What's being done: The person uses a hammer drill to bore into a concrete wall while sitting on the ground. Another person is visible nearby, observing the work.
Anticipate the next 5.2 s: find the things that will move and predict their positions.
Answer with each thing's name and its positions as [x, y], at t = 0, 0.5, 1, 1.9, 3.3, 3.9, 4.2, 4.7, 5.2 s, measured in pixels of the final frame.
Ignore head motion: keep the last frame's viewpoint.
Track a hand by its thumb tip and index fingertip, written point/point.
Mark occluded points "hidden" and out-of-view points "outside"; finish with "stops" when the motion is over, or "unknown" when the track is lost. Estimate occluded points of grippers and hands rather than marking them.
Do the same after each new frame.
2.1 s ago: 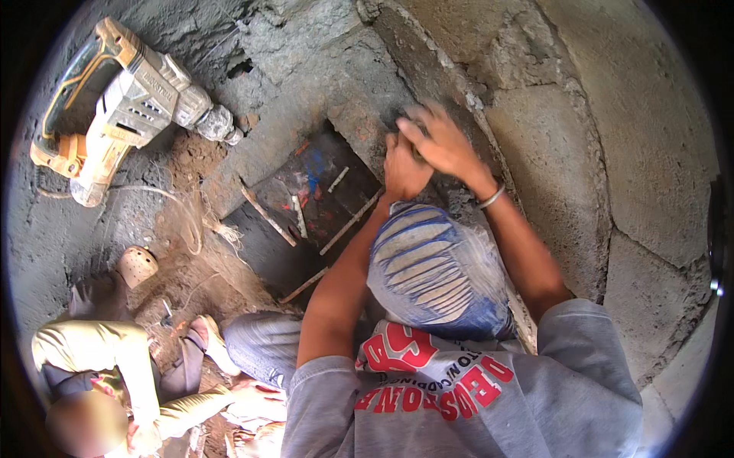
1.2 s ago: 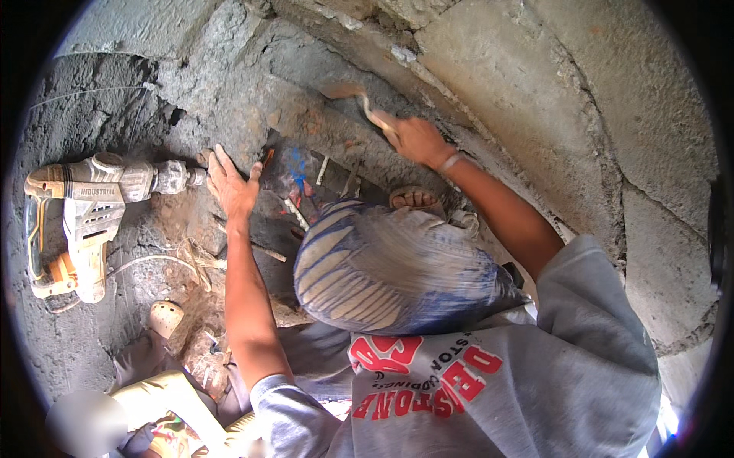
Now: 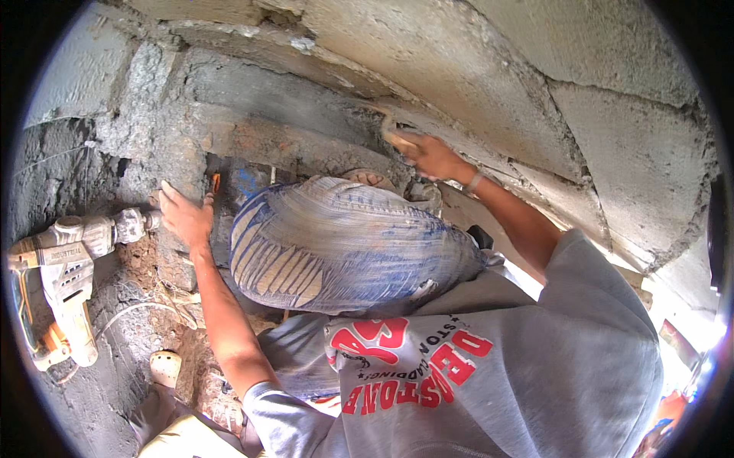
wooden-handled trowel: [388, 124] [415, 148] [321, 121] [369, 119] [372, 124] [359, 110] [350, 121] [340, 111] [381, 122]
left hand: [206, 196]/[163, 182] [209, 200]/[165, 185] [209, 197]/[166, 182] [206, 190]/[163, 181] [224, 199]/[212, 170] [208, 189]/[163, 179] stops
right hand: [406, 150]/[395, 134] [429, 168]/[418, 151] [311, 137]/[319, 121] [344, 128]/[358, 128] [356, 124]/[366, 134] [349, 104]/[358, 114] [353, 130]/[357, 133] [358, 126]/[361, 131] [385, 128]/[389, 135]

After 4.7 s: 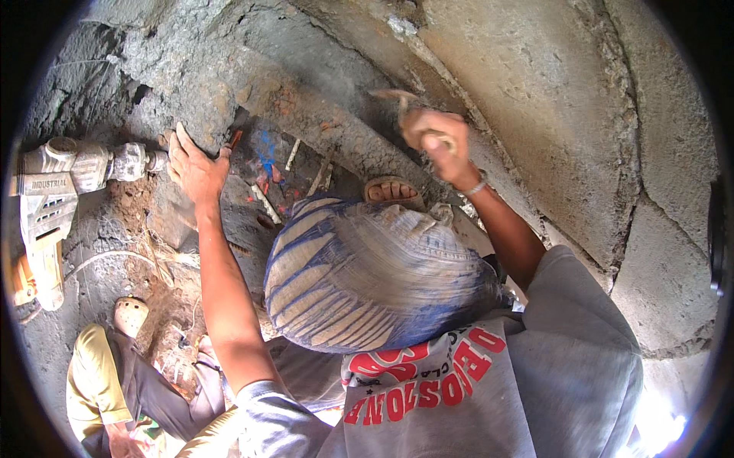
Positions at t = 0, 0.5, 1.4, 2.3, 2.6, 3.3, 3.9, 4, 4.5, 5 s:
wooden-handled trowel: [408, 112] [442, 138] [433, 156] [414, 108] [440, 155] [462, 169] [375, 104] [413, 147] [373, 85] [470, 165]
right hand: [424, 137]/[421, 141] [445, 146]/[445, 154] [419, 150]/[424, 157] [421, 120]/[416, 131] [427, 156]/[426, 160] [461, 166]/[460, 171] [377, 153]/[381, 154] [402, 154]/[404, 156] [379, 95]/[381, 107] [453, 158]/[460, 168]

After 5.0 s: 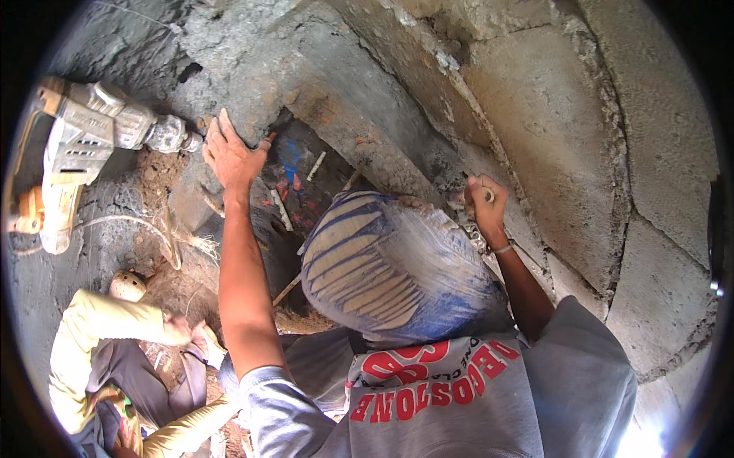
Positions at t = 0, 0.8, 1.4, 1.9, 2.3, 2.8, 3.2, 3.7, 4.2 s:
wooden-handled trowel: [479, 194] [393, 96] [399, 116] [397, 129] [442, 163] [390, 118] [394, 100] [380, 100] [382, 93]
left hand: [265, 140]/[223, 110] [341, 286]/[327, 256] [312, 287]/[303, 267] [310, 285]/[301, 264] [313, 287]/[302, 264] [322, 277]/[317, 256] [327, 258]/[325, 243] [326, 256]/[323, 240] [333, 250]/[329, 233]
right hand: [465, 186]/[471, 195] [375, 93]/[379, 78] [412, 141]/[411, 118] [408, 152]/[407, 138] [438, 171]/[450, 154] [386, 122]/[391, 103] [379, 101]/[387, 89] [363, 101]/[371, 90] [365, 94]/[373, 81]

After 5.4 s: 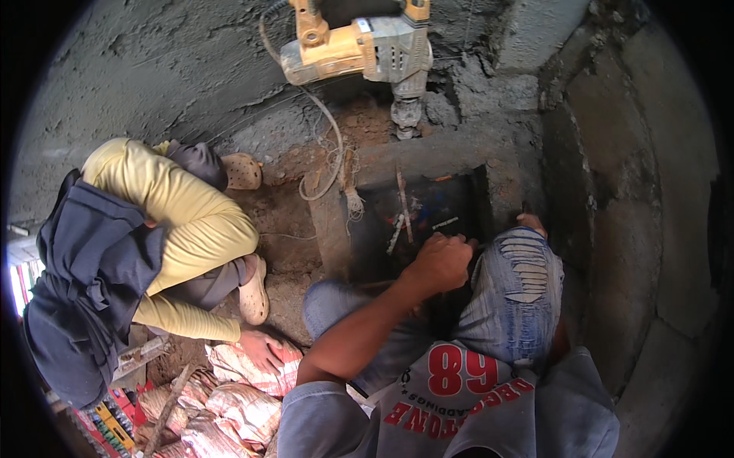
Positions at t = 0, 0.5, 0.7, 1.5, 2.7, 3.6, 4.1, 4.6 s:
wooden-handled trowel: [525, 211] [444, 193] [420, 188] [323, 227] [294, 322] [297, 328] stops
left hand: [458, 264]/[467, 246] [482, 205]/[457, 160] [457, 189]/[437, 157] [357, 215]/[344, 193] [309, 325]/[309, 335] [309, 228]/[305, 229] [348, 10]/outside [344, 6]/outside
right hand: [527, 220]/[529, 218] [487, 201]/[470, 177] [471, 186]/[455, 172] [444, 206]/[444, 177] [413, 271]/[395, 240] [423, 288]/[407, 253] [454, 230]/[454, 213] [588, 353]/[615, 307]

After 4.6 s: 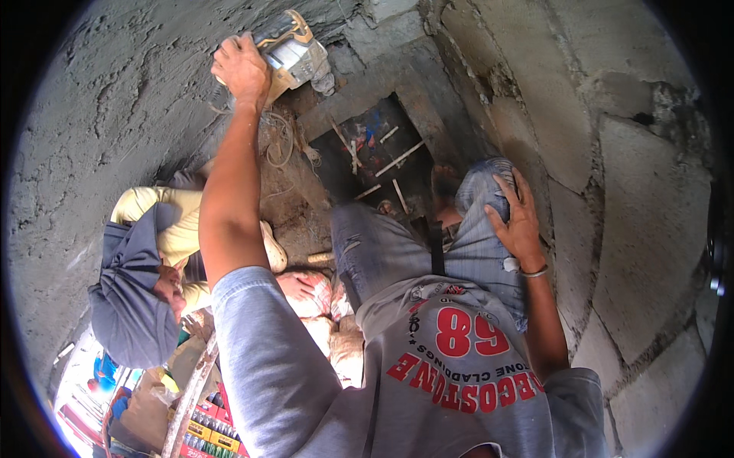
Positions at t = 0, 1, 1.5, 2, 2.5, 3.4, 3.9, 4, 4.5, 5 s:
yellow and gray hammer drill: [289, 62] [297, 101] [300, 101] [307, 90] [423, 128] [487, 156] [460, 144] [466, 145] [493, 175] [488, 168]
left hand: [253, 49]/[251, 38] [289, 111]/[259, 116] [293, 113]/[283, 115] [302, 114]/[304, 115] [448, 177]/[436, 163] [524, 162]/[502, 150] [486, 169]/[464, 161] [488, 172]/[466, 161] [520, 202]/[503, 189] [515, 196]/[500, 185]
right hand: [491, 209]/[501, 177] [473, 249]/[482, 223] [448, 256]/[470, 235] [451, 257]/[470, 247] [482, 174]/[473, 165] [498, 137]/[496, 137] [459, 145]/[469, 147] [456, 141]/[465, 139] [504, 168]/[507, 164] [500, 165]/[502, 162]

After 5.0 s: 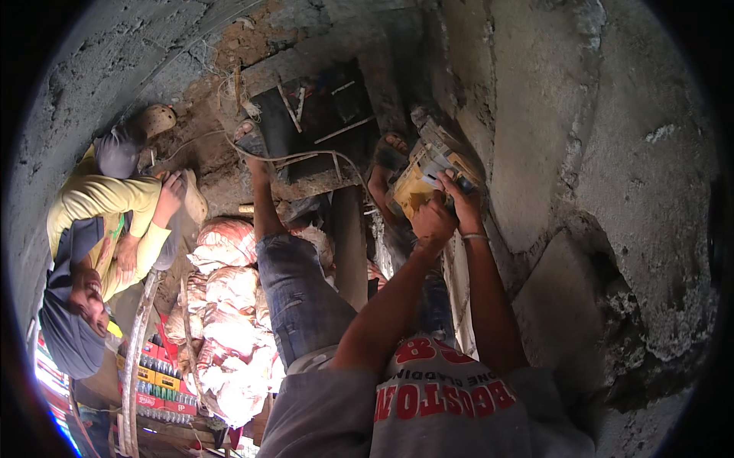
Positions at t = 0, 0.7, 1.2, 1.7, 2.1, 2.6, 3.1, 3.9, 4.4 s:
yellow and gray hammer drill: [434, 169] [432, 167] [434, 160] [433, 153] [432, 145] [428, 136] [419, 128] [428, 175] [420, 149]
left hand: [451, 210]/[439, 193] [449, 212]/[435, 197] [454, 206]/[440, 192] [453, 198]/[440, 184] [455, 192]/[442, 183] [457, 175]/[444, 167] [444, 172]/[433, 165] [436, 232]/[427, 216] [439, 204]/[430, 188]
right hand: [444, 180]/[448, 173] [439, 171]/[441, 170] [446, 166]/[448, 163] [441, 158]/[443, 154] [438, 156]/[439, 155] [432, 140]/[432, 146] [413, 139]/[424, 140] [428, 203]/[435, 194] [425, 160]/[431, 154]

